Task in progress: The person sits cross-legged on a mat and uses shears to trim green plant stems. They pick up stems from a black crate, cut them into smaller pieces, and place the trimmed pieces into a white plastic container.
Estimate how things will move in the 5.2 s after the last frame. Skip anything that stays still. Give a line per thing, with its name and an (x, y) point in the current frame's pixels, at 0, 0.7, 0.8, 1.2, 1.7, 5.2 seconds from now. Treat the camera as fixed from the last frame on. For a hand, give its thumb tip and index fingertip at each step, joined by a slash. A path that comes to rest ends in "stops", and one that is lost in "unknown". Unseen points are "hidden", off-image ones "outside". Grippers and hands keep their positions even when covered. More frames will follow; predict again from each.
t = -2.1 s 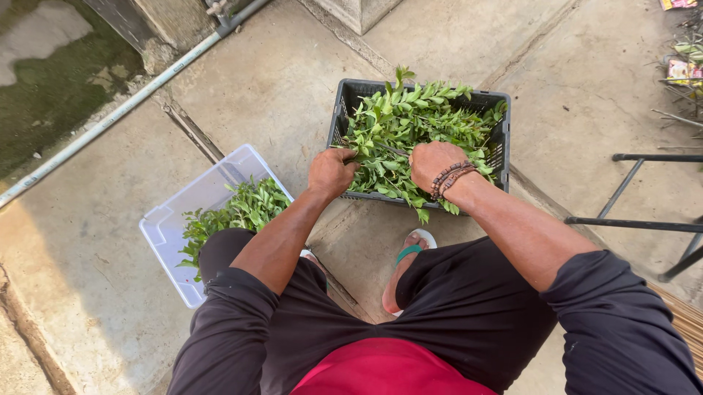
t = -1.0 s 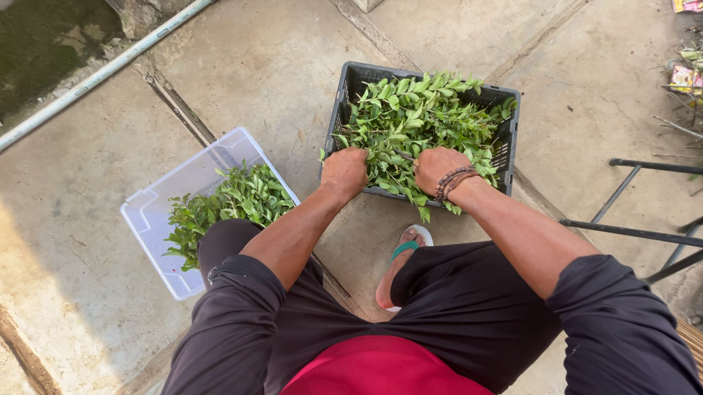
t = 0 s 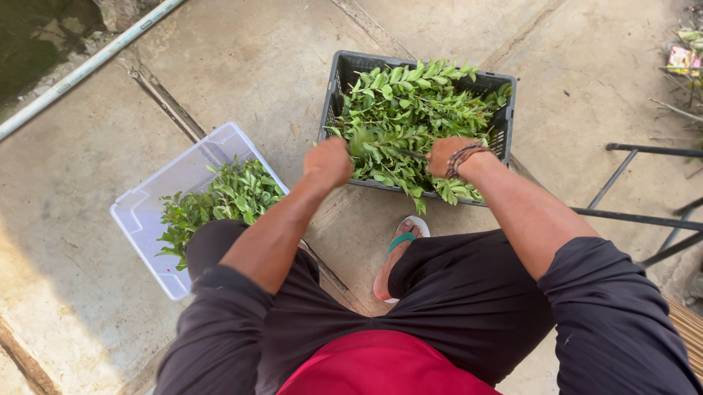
pruning shears: (418, 156) (391, 143) (387, 142) (308, 146) (262, 150) hidden
leafy green stem: (362, 143) (66, 213) (92, 187) (251, 179) (221, 195) hidden
left hand: (339, 154)/(338, 151) (103, 207)/(118, 186) (136, 193)/(152, 180) (264, 171)/(287, 178) (239, 213)/(244, 212) unknown
right hand: (427, 163)/(441, 165) (401, 150)/(398, 142) (400, 146)/(400, 142) (322, 154)/(295, 123) (275, 159)/(249, 127) unknown

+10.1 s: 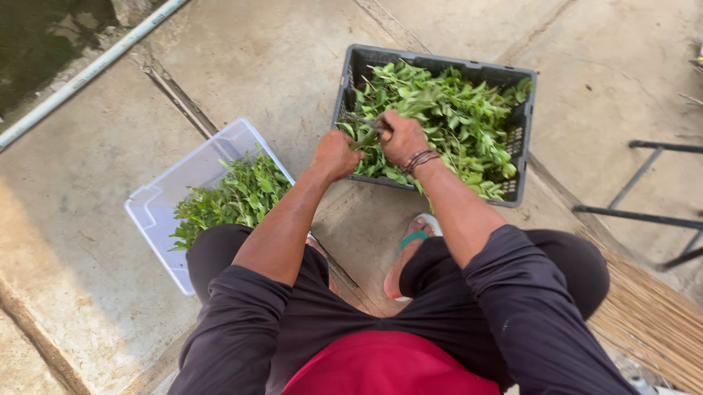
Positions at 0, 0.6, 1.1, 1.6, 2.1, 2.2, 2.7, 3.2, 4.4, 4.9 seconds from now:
pruning shears: (373, 125) (382, 164) (381, 164) (376, 167) (372, 167) (372, 168) (371, 171) (342, 199) (326, 199) (414, 114)
leafy green stem: (406, 108) (370, 134) (368, 128) (364, 137) (363, 141) (363, 142) (342, 149) (329, 127) (254, 182) (257, 175)
left hand: (364, 153)/(353, 150) (334, 170)/(332, 165) (321, 148)/(323, 141) (316, 157)/(320, 150) (320, 160)/(324, 153) (320, 161)/(324, 153) (309, 157)/(312, 153) (318, 153)/(313, 153) (263, 215)/(263, 223) (278, 202)/(264, 198)
right hand: (382, 124)/(378, 117) (378, 176)/(387, 184) (378, 175)/(383, 182) (377, 180)/(382, 188) (371, 179)/(376, 184) (370, 179)/(375, 184) (372, 186)/(377, 192) (345, 214)/(353, 221) (324, 207)/(338, 210) (405, 129)/(408, 128)

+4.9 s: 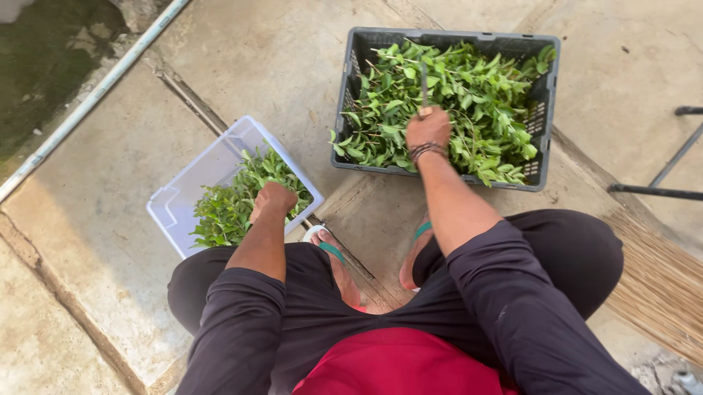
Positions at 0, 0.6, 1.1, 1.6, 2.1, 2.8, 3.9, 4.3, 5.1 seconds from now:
pruning shears: (424, 97) (426, 106) (407, 118) (404, 145) (397, 142) (390, 153) (379, 160) (369, 168) (369, 169)
leafy green stem: hidden (383, 93) (371, 142) (366, 129) (367, 126) (365, 129) (349, 126) (351, 131) (356, 139)
left hand: (291, 197)/(278, 193) (329, 122)/(309, 82) (346, 164)/(347, 161) (346, 171)/(345, 159) (343, 168)/(343, 158) (343, 169)/(343, 160) (344, 156)/(346, 155) (341, 159)/(340, 152) (343, 164)/(342, 154)
right hand: (415, 113)/(418, 112) (424, 112)/(429, 107) (400, 130)/(410, 125) (402, 156)/(412, 165) (397, 155)/(404, 158) (390, 160)/(396, 167) (379, 168)/(391, 171) (376, 171)/(384, 171) (380, 177)/(386, 179)

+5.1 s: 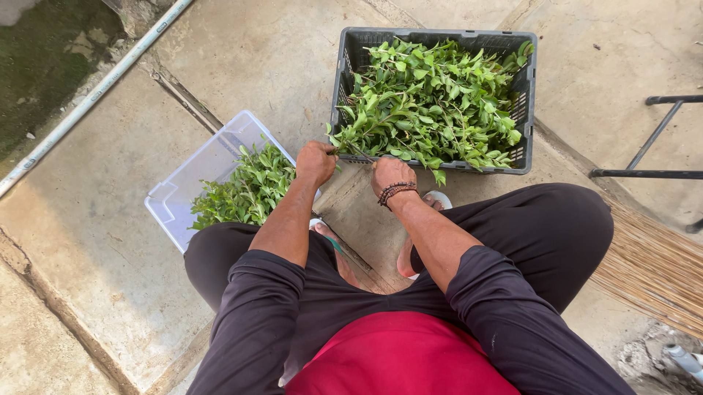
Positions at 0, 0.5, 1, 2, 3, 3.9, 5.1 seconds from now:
pruning shears: (365, 160) (366, 163) (367, 171) (408, 110) (392, 85) (349, 117) (408, 77)
leafy green stem: (351, 132) (353, 138) (325, 132) (370, 207) (348, 145) (232, 149) hidden
left hand: (339, 156)/(338, 147) (337, 161)/(340, 154) (322, 144)/(320, 137) (363, 196)/(364, 193) (348, 146)/(353, 146) (247, 162)/(239, 160) (306, 123)/(291, 115)
right hand: (376, 166)/(381, 170) (374, 169)/(382, 173) (375, 183)/(382, 183) (394, 130)/(402, 119) (378, 107)/(374, 99) (340, 141)/(343, 129) (412, 92)/(411, 94)

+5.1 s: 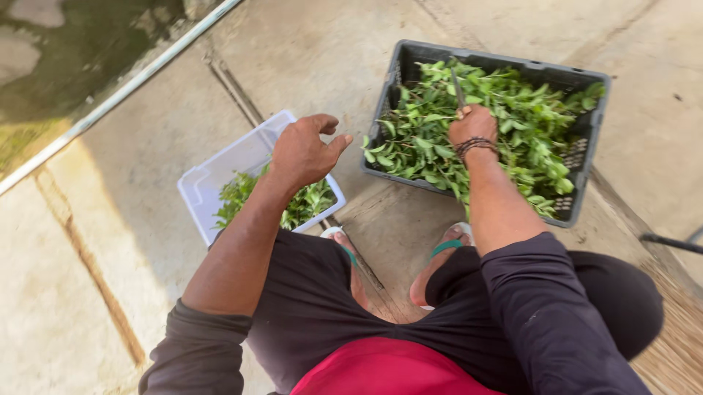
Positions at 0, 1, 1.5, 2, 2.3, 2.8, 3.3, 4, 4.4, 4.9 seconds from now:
pruning shears: (459, 99) (478, 81) (423, 133) (460, 132) (440, 135) (435, 139) (422, 147) (417, 156) (413, 157) (412, 161)
leafy green stem: hidden (540, 106) (464, 121) (416, 113) (414, 104) (407, 115) (406, 123) (400, 133) (398, 135) (370, 119)
left hand: (346, 139)/(332, 127) (369, 137)/(352, 119) (394, 154)/(396, 159) (355, 142)/(367, 133) (361, 133)/(364, 126) (360, 138)/(365, 132) (362, 144)/(367, 137) (366, 155)/(372, 150) (367, 160)/(373, 152) (347, 147)/(356, 142)
right hand: (460, 116)/(459, 117) (484, 100)/(486, 90) (429, 140)/(427, 127) (446, 139)/(448, 157) (435, 145)/(443, 153) (430, 150)/(437, 153) (421, 158)/(427, 166) (418, 166)/(424, 175) (412, 172)/(417, 178) (412, 175)/(418, 177)

